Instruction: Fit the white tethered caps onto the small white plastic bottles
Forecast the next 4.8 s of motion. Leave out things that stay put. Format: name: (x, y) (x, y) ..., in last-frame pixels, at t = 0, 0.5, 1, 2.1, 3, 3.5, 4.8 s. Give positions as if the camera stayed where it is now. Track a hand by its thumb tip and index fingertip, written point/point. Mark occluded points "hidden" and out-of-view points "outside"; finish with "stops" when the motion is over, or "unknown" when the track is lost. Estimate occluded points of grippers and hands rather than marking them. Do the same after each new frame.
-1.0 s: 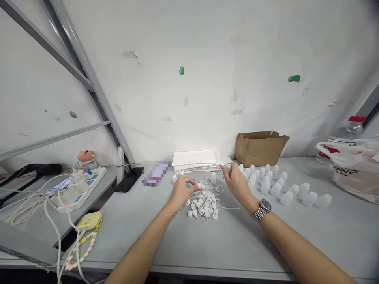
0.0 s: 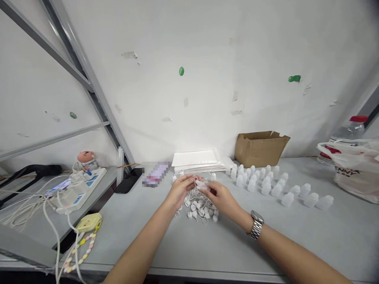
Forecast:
left hand: (197, 177)/(199, 177) (199, 179)/(202, 177) (197, 176)/(203, 177) (198, 175)/(198, 188) (200, 177)/(205, 178) (197, 175)/(201, 175) (197, 177)/(204, 175)
right hand: (201, 188)/(203, 193) (203, 187)/(203, 188) (206, 187)/(202, 180) (207, 185)/(205, 180) (204, 191)/(201, 186) (202, 185)/(202, 185) (204, 193)/(199, 188)

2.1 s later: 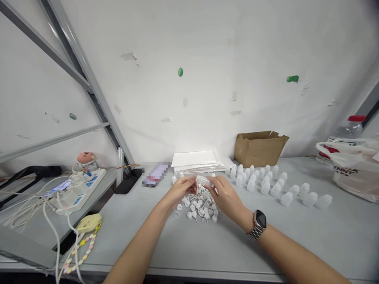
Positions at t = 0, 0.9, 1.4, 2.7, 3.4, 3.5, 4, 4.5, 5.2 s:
left hand: (198, 176)/(197, 188) (199, 177)/(205, 178) (196, 175)/(201, 175) (197, 178)/(203, 175) (196, 174)/(203, 176) (198, 176)/(204, 177) (196, 175)/(202, 173) (201, 178)/(206, 174) (200, 178)/(205, 174)
right hand: (207, 185)/(205, 180) (204, 191)/(201, 186) (201, 185)/(202, 185) (203, 193)/(199, 188) (205, 186)/(204, 190) (205, 184)/(204, 191) (206, 188)/(202, 185) stops

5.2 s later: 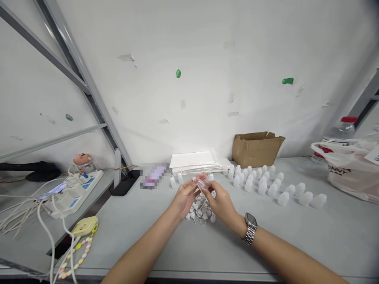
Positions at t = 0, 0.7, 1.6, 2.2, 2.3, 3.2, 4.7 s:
small white plastic bottle: (201, 184) (201, 184) (213, 171) (203, 178) (204, 179) (200, 184) (201, 183)
white tethered cap: (198, 181) (198, 180) (209, 166) (198, 175) (198, 176) (195, 180) (197, 180)
left hand: (197, 179)/(203, 175) (198, 178)/(203, 175) (191, 186)/(192, 185) (188, 177)/(192, 176) (188, 176)/(192, 176) (193, 176)/(195, 175) (196, 179)/(196, 175)
right hand: (204, 188)/(202, 187) (204, 187)/(202, 187) (214, 174)/(212, 175) (207, 182)/(206, 180) (206, 183)/(206, 180) (202, 190)/(200, 187) (203, 184)/(205, 190)

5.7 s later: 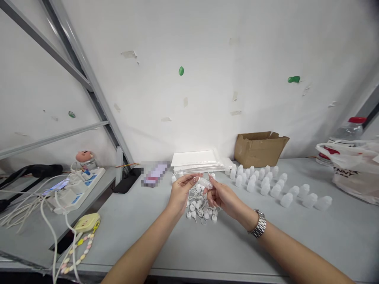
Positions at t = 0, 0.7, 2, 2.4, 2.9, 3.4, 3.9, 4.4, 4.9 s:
left hand: (199, 178)/(198, 175) (193, 175)/(194, 174) (205, 194)/(210, 185) (205, 191)/(210, 191) (204, 188)/(207, 189) (195, 175)/(193, 175) (187, 171)/(188, 169) (187, 172)/(188, 168) (184, 170)/(182, 167)
right hand: (209, 175)/(205, 194) (205, 182)/(206, 172) (207, 186)/(210, 194) (205, 190)/(208, 196) (203, 188)/(206, 195) (201, 187)/(206, 195) (204, 184)/(203, 186) (209, 176)/(207, 179) (205, 180)/(206, 187)

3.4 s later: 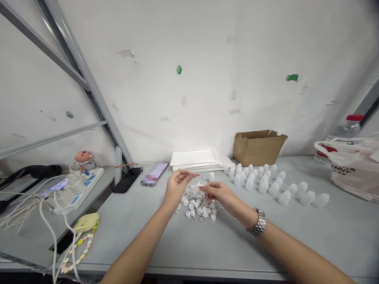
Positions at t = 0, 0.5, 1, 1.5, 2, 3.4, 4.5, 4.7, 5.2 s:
small white plastic bottle: (202, 187) (203, 183) (204, 177) (200, 181) (198, 185) (203, 180) (205, 177) (203, 178) (201, 181)
white tethered cap: (197, 185) (194, 183) (198, 175) (194, 181) (191, 186) (197, 176) (199, 172) (196, 175) (194, 178)
left hand: (194, 175)/(192, 174) (186, 170)/(187, 168) (186, 171)/(186, 167) (183, 170)/(181, 167) (186, 171)/(182, 169) (203, 184)/(200, 188) (197, 178)/(200, 180) (199, 181)/(197, 177) (200, 182)/(201, 177)
right hand: (199, 187)/(204, 194) (203, 183)/(201, 185) (208, 175)/(206, 178) (204, 179)/(205, 186) (201, 186)/(200, 189) (210, 187)/(206, 181) (209, 182)/(204, 180) (206, 185)/(202, 182) (212, 187)/(205, 185)

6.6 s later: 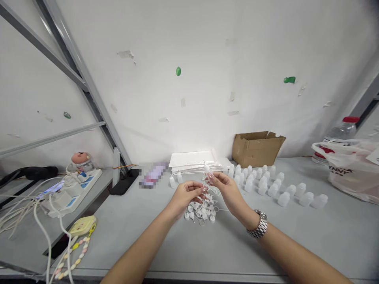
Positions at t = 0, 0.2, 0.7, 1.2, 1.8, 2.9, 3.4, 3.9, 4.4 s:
small white plastic bottle: (208, 172) (210, 171) (207, 180) (207, 181) (207, 181) (207, 180) (207, 182) (206, 183) (202, 168)
white tethered cap: (206, 166) (208, 165) (200, 178) (199, 179) (199, 180) (200, 179) (199, 180) (198, 182) (198, 167)
left hand: (207, 188)/(205, 188) (200, 182)/(198, 182) (189, 174)/(190, 174) (191, 175)/(192, 177) (191, 175)/(192, 177) (190, 173)/(194, 177) (194, 175)/(195, 185) (195, 176)/(194, 187) (175, 167)/(179, 173)
right hand: (210, 175)/(207, 177) (211, 173)/(209, 175) (207, 179)/(205, 179) (207, 180)/(204, 179) (206, 180)/(204, 180) (207, 178)/(206, 182) (206, 179)/(206, 186) (205, 181)/(203, 187) (197, 171)/(199, 171)

